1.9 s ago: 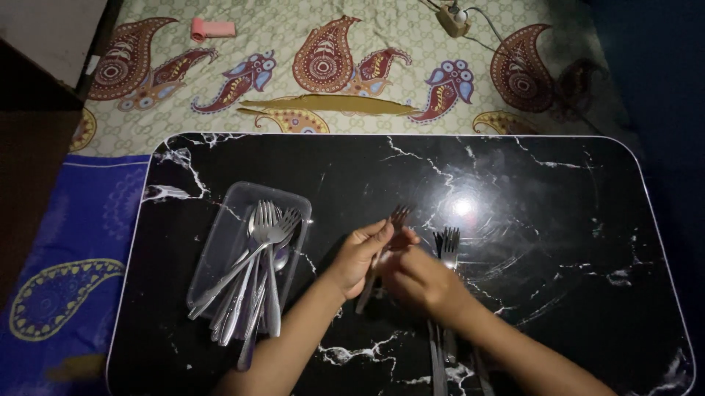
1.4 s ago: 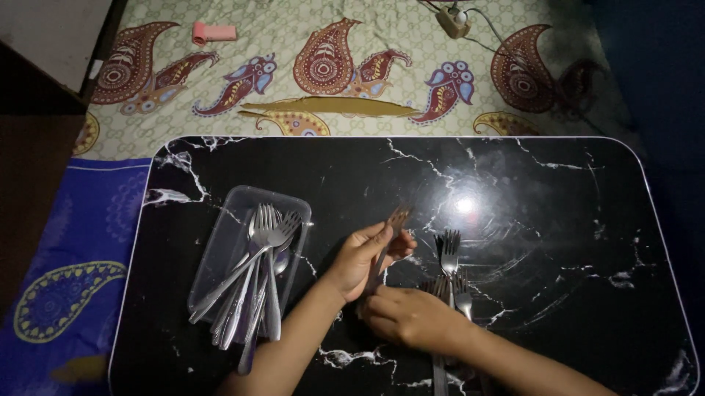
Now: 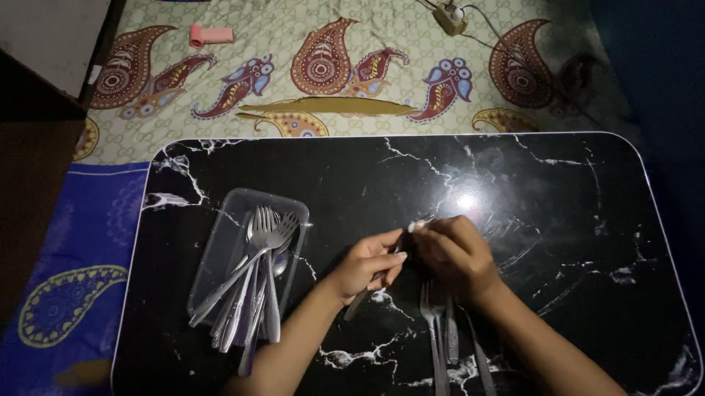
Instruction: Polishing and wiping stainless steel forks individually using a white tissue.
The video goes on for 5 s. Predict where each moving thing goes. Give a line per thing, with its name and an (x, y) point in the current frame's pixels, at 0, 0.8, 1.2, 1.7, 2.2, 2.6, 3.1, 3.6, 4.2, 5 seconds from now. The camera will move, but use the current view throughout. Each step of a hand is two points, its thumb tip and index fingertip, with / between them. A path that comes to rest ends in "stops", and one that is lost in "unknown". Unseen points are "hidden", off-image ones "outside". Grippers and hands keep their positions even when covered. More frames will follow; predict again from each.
stainless steel fork: (386, 271) (383, 257) (394, 246) (399, 252) (389, 264) stops
crumpled white tissue: (416, 227) (435, 209) (458, 215) (452, 217) (413, 226) (400, 235) (408, 231) (419, 223) (423, 219) (416, 221)
left hand: (403, 258)/(420, 232) (390, 228)/(420, 220) (400, 244)/(411, 214) (404, 261)/(419, 231) (401, 253)/(416, 232) (398, 251)/(411, 222) (401, 257)/(416, 227) (402, 258)/(418, 230) (403, 256)/(421, 230) (398, 252)/(417, 223)
right hand: (420, 241)/(421, 226) (441, 217)/(441, 206) (464, 209)/(455, 208) (454, 214)/(457, 197) (413, 247)/(415, 232) (419, 259)/(408, 243) (416, 255)/(409, 233) (423, 242)/(420, 223) (428, 238)/(424, 219) (424, 243)/(418, 221)

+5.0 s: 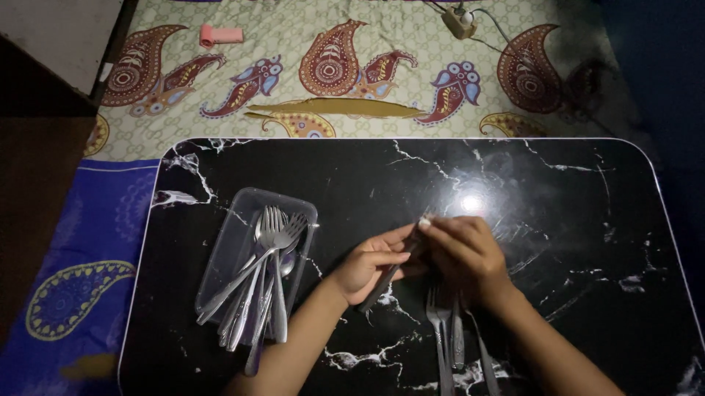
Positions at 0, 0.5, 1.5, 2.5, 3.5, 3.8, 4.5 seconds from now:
stainless steel fork: (398, 261) (398, 264) (397, 266) (400, 268) (391, 234) (399, 232) (409, 234)
crumpled white tissue: (424, 222) (429, 216) (425, 226) (431, 221) (382, 277) (383, 278) (408, 239)
left hand: (405, 254)/(424, 225) (405, 255)/(428, 228) (405, 258)/(428, 229) (402, 262)/(426, 232) (380, 224)/(403, 201) (388, 232)/(403, 215) (390, 233)/(411, 225)
right hand: (432, 244)/(426, 222) (438, 239)/(430, 215) (435, 253)/(426, 227) (435, 242)/(432, 222) (398, 303)/(387, 286) (397, 305)/(389, 288) (427, 273)/(418, 258)

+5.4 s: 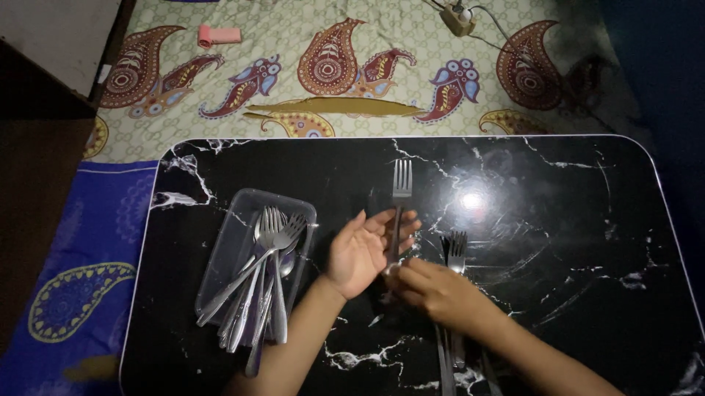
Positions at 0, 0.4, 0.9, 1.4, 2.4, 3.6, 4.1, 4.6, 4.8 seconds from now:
stainless steel fork: (397, 227) (410, 226) (409, 231) (401, 242) (405, 249) (405, 253) stops
crumpled white tissue: (391, 268) (410, 229) (429, 195) (410, 216) (423, 207) (426, 212) (417, 225) (429, 218) (413, 230)
left hand: (359, 211)/(398, 213) (389, 228)/(414, 215) (391, 258)/(414, 227) (388, 243)/(397, 230) (397, 249)/(400, 249) (399, 254)/(401, 253) (396, 252)/(398, 247) (399, 260)/(404, 260) (396, 255)/(403, 250)
right hand: (410, 302)/(396, 287) (431, 267)/(420, 252) (438, 215)/(430, 196) (431, 244)/(411, 215) (437, 227)/(427, 204) (435, 232)/(428, 211) (425, 248)/(424, 229) (436, 236)/(430, 216) (425, 252)/(424, 236)

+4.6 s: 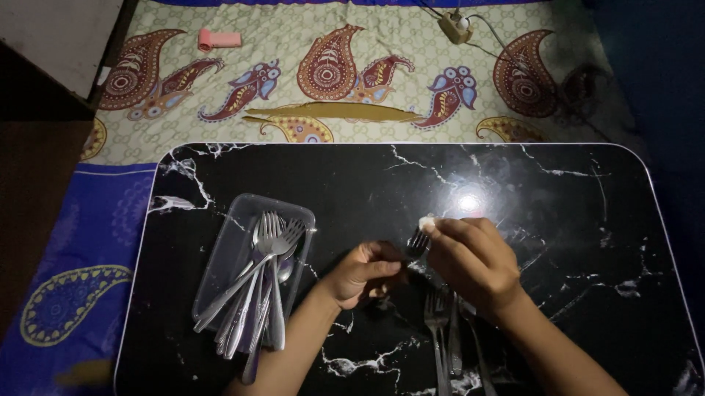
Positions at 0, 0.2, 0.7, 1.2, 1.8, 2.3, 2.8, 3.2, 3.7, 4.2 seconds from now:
crumpled white tissue: (426, 223) (410, 235) (428, 219) (425, 219) (418, 229) (419, 230) (421, 225) (423, 227) (413, 231) (418, 219)
left hand: (396, 265)/(400, 264) (392, 259)/(400, 255) (397, 267)/(404, 265) (397, 263)/(400, 263) (395, 260)/(404, 258) (394, 261)/(406, 261) (395, 257)/(405, 257) (399, 259)/(406, 259) (392, 254)/(402, 251) (395, 252)/(406, 246)
right hand: (433, 241)/(428, 221) (422, 257)/(421, 241) (441, 233)/(432, 217) (431, 240)/(430, 223) (425, 250)/(425, 236) (427, 252)/(430, 242) (426, 253)/(428, 237) (431, 251)/(425, 226) (420, 256)/(417, 236) (420, 238)/(419, 219)

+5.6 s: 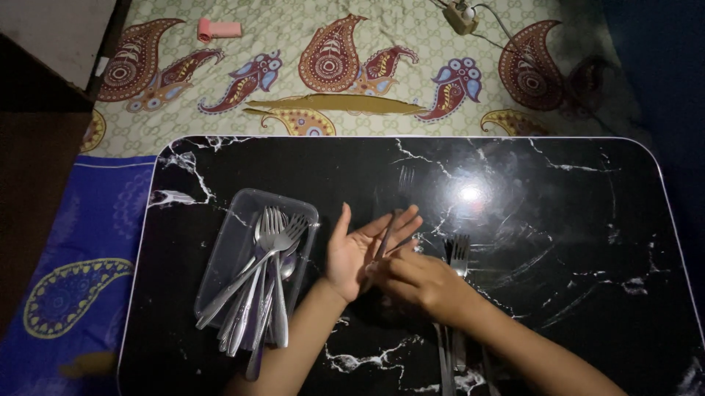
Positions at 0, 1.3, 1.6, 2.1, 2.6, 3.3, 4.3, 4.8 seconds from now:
stainless steel fork: (390, 231) (389, 233) (388, 236) (398, 247) (406, 241) (407, 244) (413, 253) (394, 259)
crumpled white tissue: (372, 267) (367, 285) (386, 246) (415, 221) (419, 216) (425, 212) (450, 213) (459, 207)
left hand: (342, 204)/(397, 214) (340, 204)/(398, 218) (347, 203)/(407, 216) (397, 260)/(412, 232) (395, 251)/(413, 238) (395, 251)/(411, 242) (400, 266)/(424, 252) (400, 255)/(406, 231)
right hand: (389, 296)/(373, 277) (384, 317)/(372, 301) (403, 279)/(399, 264) (423, 251)/(416, 222) (429, 246)/(420, 219) (430, 244)/(421, 216) (460, 205)/(449, 200) (469, 199)/(463, 197)

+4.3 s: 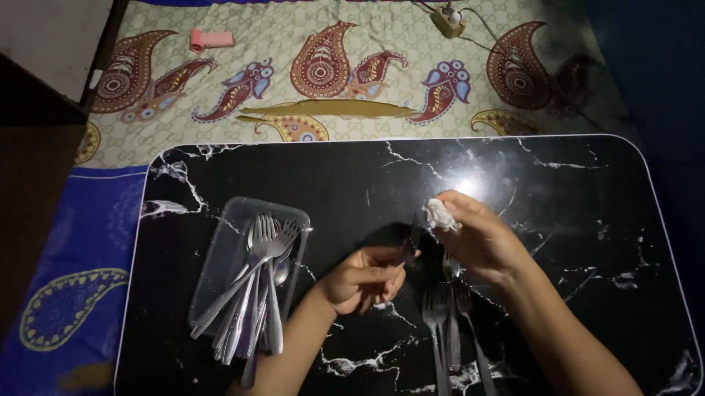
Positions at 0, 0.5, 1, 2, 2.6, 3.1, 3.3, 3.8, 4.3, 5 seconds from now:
stainless steel fork: (404, 256) (386, 262) (390, 265) (378, 262) (372, 271) (368, 256) (366, 257) (367, 257) (368, 269) (369, 271)
crumpled white tissue: (439, 215) (448, 208) (395, 235) (389, 220) (375, 250) (357, 295) (360, 285) (360, 286) (378, 234) (397, 210)
left hand: (392, 269)/(415, 255) (391, 258)/(397, 234) (397, 262)/(396, 215) (379, 242)/(405, 217) (376, 229)/(403, 213) (369, 224)/(385, 199) (368, 222)/(379, 192) (368, 225)/(379, 194) (360, 216)/(396, 206) (366, 219)/(401, 208)
right hand: (449, 206)/(438, 201) (458, 200)/(452, 198) (407, 250)/(403, 234) (400, 242)/(392, 220) (386, 268)/(375, 248) (365, 336)/(360, 324) (371, 319)/(365, 310) (372, 321)/(360, 312) (387, 257)/(376, 234) (402, 231)/(398, 211)

